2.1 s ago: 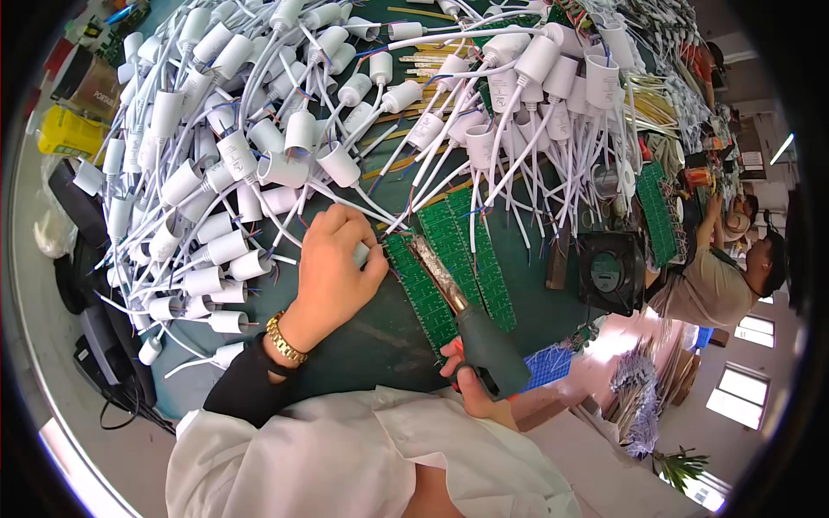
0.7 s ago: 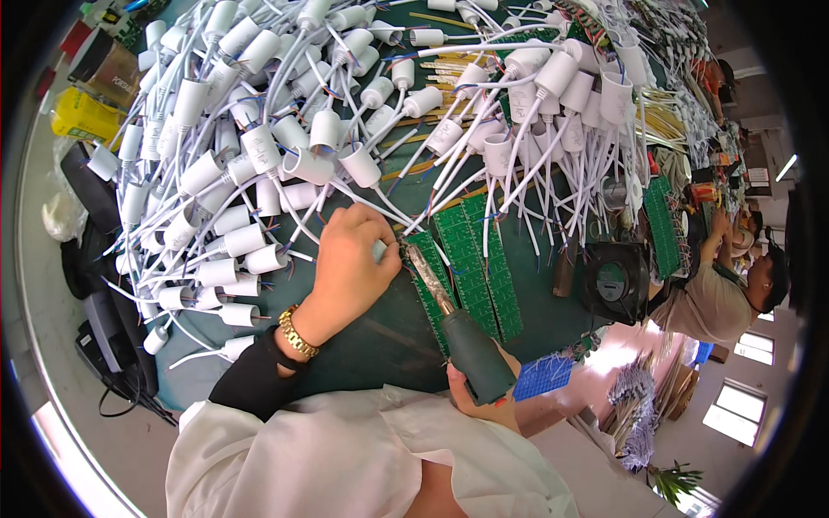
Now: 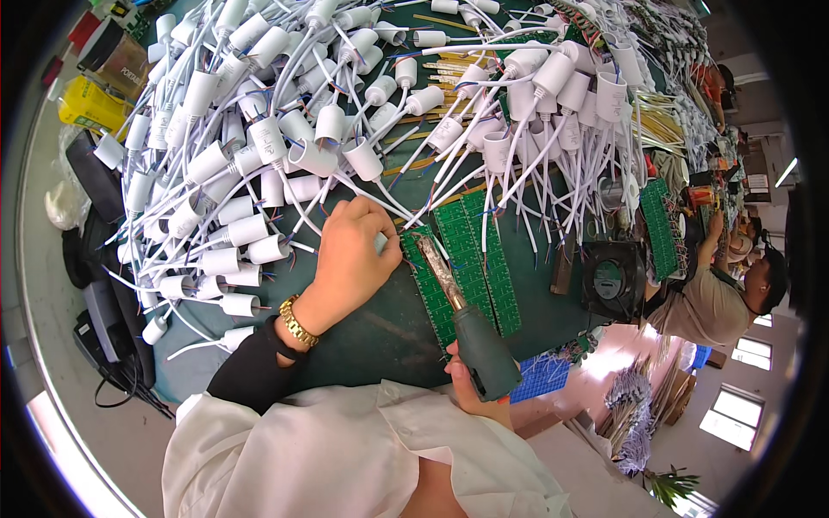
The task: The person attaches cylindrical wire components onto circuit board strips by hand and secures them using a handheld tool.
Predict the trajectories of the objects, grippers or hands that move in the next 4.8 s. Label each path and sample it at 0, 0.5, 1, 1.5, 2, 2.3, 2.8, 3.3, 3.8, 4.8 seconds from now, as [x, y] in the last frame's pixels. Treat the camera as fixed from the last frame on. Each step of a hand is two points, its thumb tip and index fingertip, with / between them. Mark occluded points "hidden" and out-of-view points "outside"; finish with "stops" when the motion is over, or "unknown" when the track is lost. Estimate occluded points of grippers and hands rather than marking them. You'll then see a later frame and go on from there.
dark green soldering gun: [481, 347] [476, 348] [512, 330] [514, 357] [515, 357] [514, 334] [503, 337] [483, 357] stops
white cylindrical socket with wire: [313, 158] [313, 158] [313, 158] [318, 136] [365, 280] [372, 274] [378, 268] stops
left hand: [389, 240]/[386, 235] [386, 239]/[385, 236] [386, 237]/[387, 232] [340, 140]/[305, 118] [357, 255]/[370, 220] [398, 280]/[404, 273] [382, 262]/[383, 257] [387, 263]/[387, 259] stops
right hand: [452, 364]/[456, 348] [443, 367]/[448, 342] [492, 363]/[483, 330] [488, 389]/[484, 357] [490, 380]/[487, 351] [486, 360]/[483, 334] [474, 362]/[472, 338] [453, 376]/[454, 355] [454, 373]/[452, 363] [453, 374]/[456, 352]

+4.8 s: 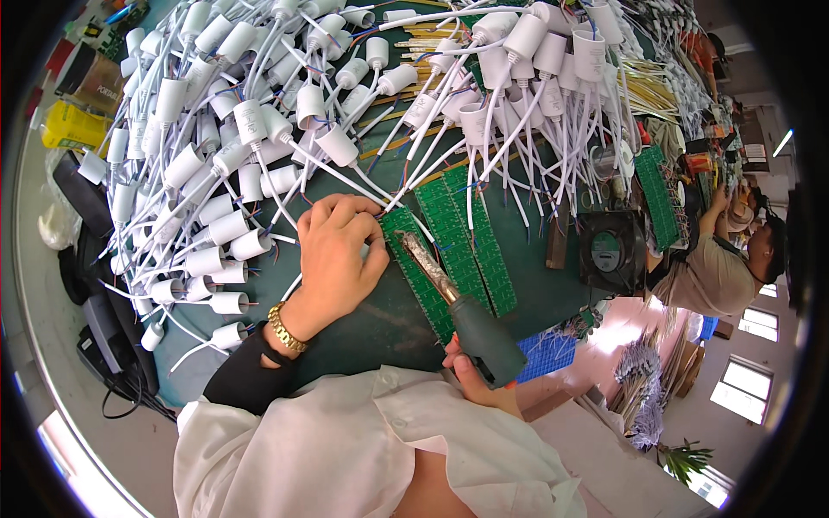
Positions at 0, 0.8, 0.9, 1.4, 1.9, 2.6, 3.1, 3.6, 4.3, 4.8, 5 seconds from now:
dark green soldering gun: [481, 334] [481, 334] [482, 333] [512, 326] [513, 319] [499, 324] [492, 323] [487, 345] [461, 343] [477, 345] [482, 344]
white cylindrical socket with wire: [250, 120] [250, 120] [250, 120] [250, 120] [250, 120] [215, 113] [306, 205] [370, 265] [374, 265] stops
left hand: [373, 243]/[373, 241] [375, 231]/[376, 226] [375, 230]/[376, 224] [373, 231]/[373, 233] [375, 228]/[374, 227] [213, 93]/[231, 67] [379, 263]/[381, 256] [376, 255]/[375, 251] stops
right hand: [452, 358]/[453, 335] [455, 353]/[452, 346] [456, 357]/[453, 348] [490, 354]/[479, 324] [497, 347]/[483, 319] [477, 346]/[467, 322] [463, 348]/[459, 324] [459, 365]/[457, 339] [438, 365]/[440, 354] [443, 370]/[445, 354] [449, 367]/[451, 346]

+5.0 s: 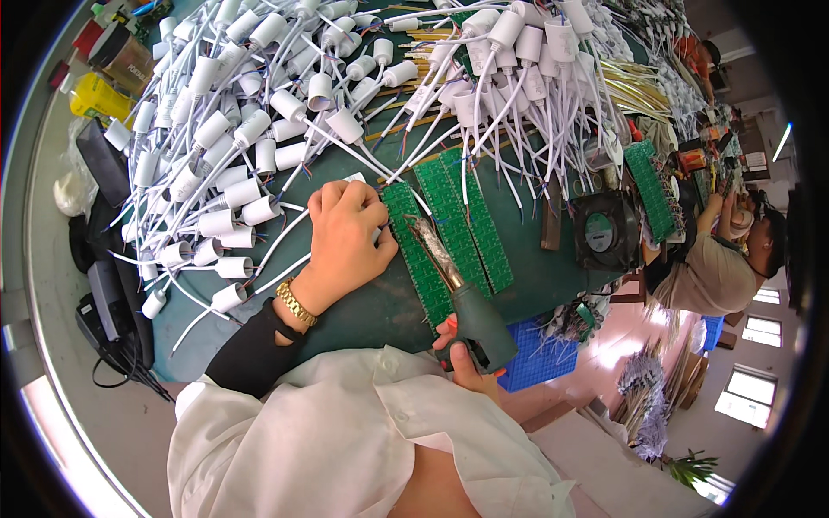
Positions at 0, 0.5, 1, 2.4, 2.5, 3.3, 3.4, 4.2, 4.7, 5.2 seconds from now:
dark green soldering gun: [478, 322] [489, 321] [467, 323] [483, 325] [483, 327] [466, 336] [466, 338] [478, 338] [491, 318] [497, 327]
white cylindrical socket with wire: hidden hidden hidden hidden hidden [387, 274] [386, 281] [381, 310] [355, 272] [363, 252]
left hand: [380, 229]/[379, 223] [377, 232]/[375, 222] [377, 234]/[379, 226] [339, 178]/[331, 158] [315, 156]/[306, 137] [393, 280]/[397, 265] [383, 253]/[390, 247] [391, 302]/[395, 296] [364, 269]/[367, 260] [371, 250]/[374, 247]
right hand: [446, 345]/[447, 324] [463, 348]/[458, 317] [438, 347]/[440, 327] [457, 356]/[452, 321] [458, 356]/[454, 322] [440, 356]/[442, 327] [443, 359]/[444, 329] [441, 346]/[443, 335] [472, 353]/[454, 311] [478, 358]/[456, 322]

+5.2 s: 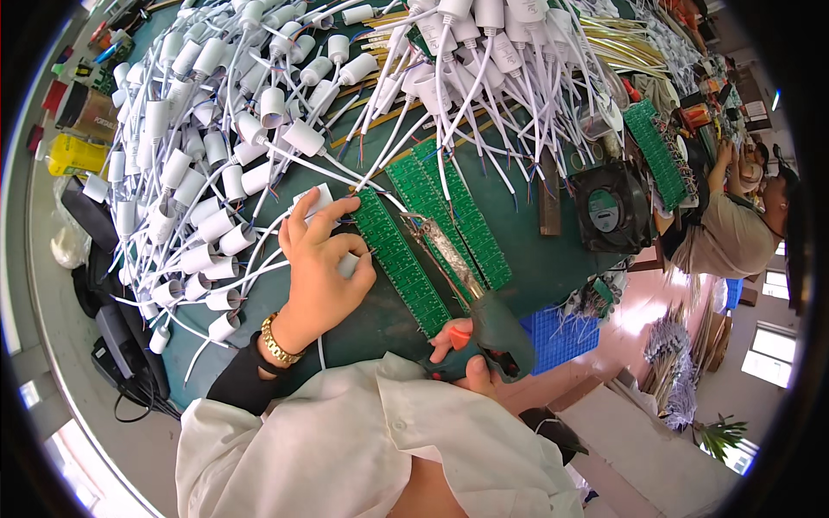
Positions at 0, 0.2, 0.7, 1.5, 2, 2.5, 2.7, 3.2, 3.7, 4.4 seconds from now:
dark green soldering gun: [496, 329] [492, 335] [479, 350] [500, 344] [486, 347] [474, 347] [482, 351] [486, 350] [483, 343] [489, 340]
white cylindrical socket with wire: [347, 264] [349, 270] [351, 270] [355, 269] [361, 272] hidden hidden hidden [351, 267] [356, 227]
right hand: [477, 366]/[453, 326] [471, 368]/[446, 336] [453, 378]/[444, 353] [469, 378]/[462, 335] [453, 378]/[449, 350] [445, 375]/[443, 348] [450, 379]/[445, 353] [449, 379]/[445, 353] [459, 369]/[453, 349] [464, 370]/[463, 333]

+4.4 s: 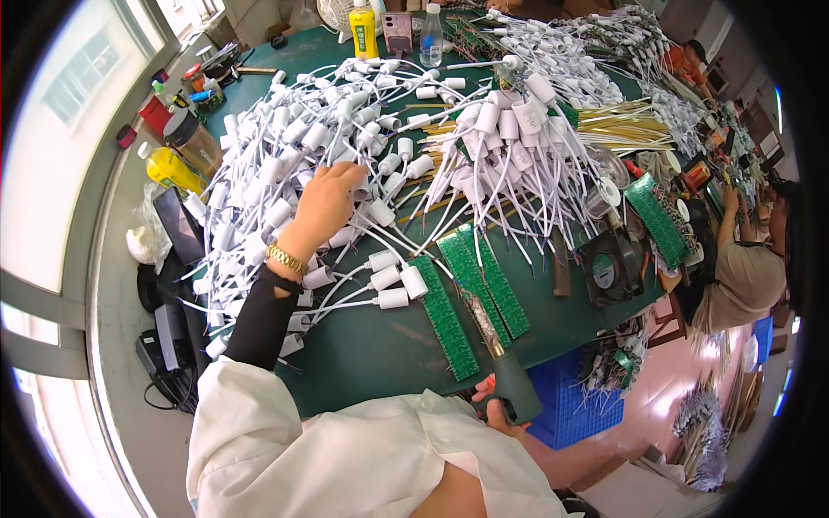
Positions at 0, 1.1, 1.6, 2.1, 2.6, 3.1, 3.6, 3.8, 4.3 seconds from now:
dark green soldering gun: [512, 382] [495, 403] [490, 403] [490, 400] [488, 406] [488, 406] [485, 407] [490, 408] [512, 393]
white cylindrical socket with wire: [359, 185] hidden [406, 319] stops
left hand: [344, 190]/[358, 173] [419, 325]/[422, 317] [415, 316]/[414, 312] stops
right hand: [489, 404]/[491, 377] [475, 418]/[478, 399] [466, 418]/[468, 403] [473, 409]/[467, 402] [473, 427]/[466, 420] [483, 431]/[479, 418] [483, 421]/[483, 404] [469, 426]/[471, 408] [491, 418]/[490, 381]

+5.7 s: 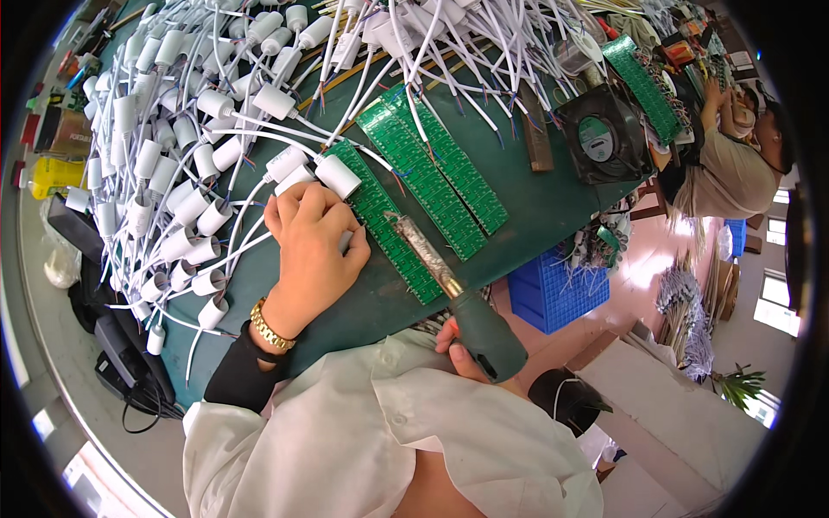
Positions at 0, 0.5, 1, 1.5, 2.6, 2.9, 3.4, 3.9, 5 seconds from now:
dark green soldering gun: [483, 330] [464, 329] [483, 330] [481, 319] [470, 277] [475, 285] [488, 297] [478, 310] [484, 338]
white cylindrical socket with wire: [346, 240] hidden hidden hidden [331, 222] [331, 222] [331, 222] [331, 222] hidden
white cylindrical socket with wire: [216, 104] [216, 104] [216, 104] [216, 104] [167, 86] [57, 182] [218, 222] [346, 250] [353, 255]
left hand: [351, 232]/[348, 227] [354, 230]/[349, 225] [354, 228]/[351, 224] [359, 236]/[353, 225] [172, 91]/[152, 84] [37, 180]/[67, 121] [360, 269]/[363, 249] [359, 242]/[358, 239] [358, 247]/[361, 242]
right hand: [446, 339]/[443, 329] [440, 345]/[438, 331] [447, 354]/[445, 321] [446, 337]/[444, 315] [450, 315]/[437, 275] [447, 314]/[438, 277] [466, 331]/[450, 284] [442, 337]/[440, 309] [466, 374]/[453, 350]

